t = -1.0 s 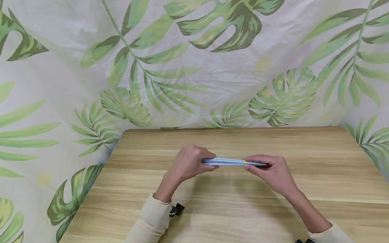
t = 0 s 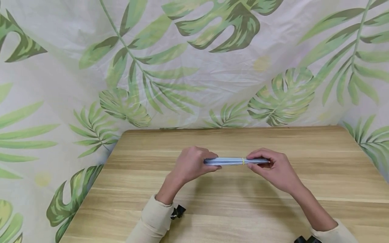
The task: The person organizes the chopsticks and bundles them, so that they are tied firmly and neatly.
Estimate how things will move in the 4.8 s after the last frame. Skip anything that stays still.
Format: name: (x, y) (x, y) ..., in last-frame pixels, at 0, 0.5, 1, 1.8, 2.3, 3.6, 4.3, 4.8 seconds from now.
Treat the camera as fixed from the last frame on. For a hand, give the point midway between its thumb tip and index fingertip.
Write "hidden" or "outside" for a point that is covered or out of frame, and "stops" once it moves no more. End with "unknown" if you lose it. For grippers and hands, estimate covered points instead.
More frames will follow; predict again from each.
right hand: (240, 162) (235, 165) (234, 165) (232, 169) (235, 167) (234, 169) (234, 169) (230, 170)

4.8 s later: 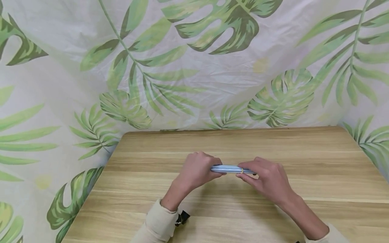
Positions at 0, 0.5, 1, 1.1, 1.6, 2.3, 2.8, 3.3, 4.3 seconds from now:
left hand: (215, 170) (217, 170) (220, 169) (220, 170) (219, 170) (221, 170) (218, 171) (212, 171) (206, 169)
right hand: (231, 171) (233, 170) (234, 170) (232, 171) (233, 171) (231, 171) (238, 172) (251, 173) (251, 170)

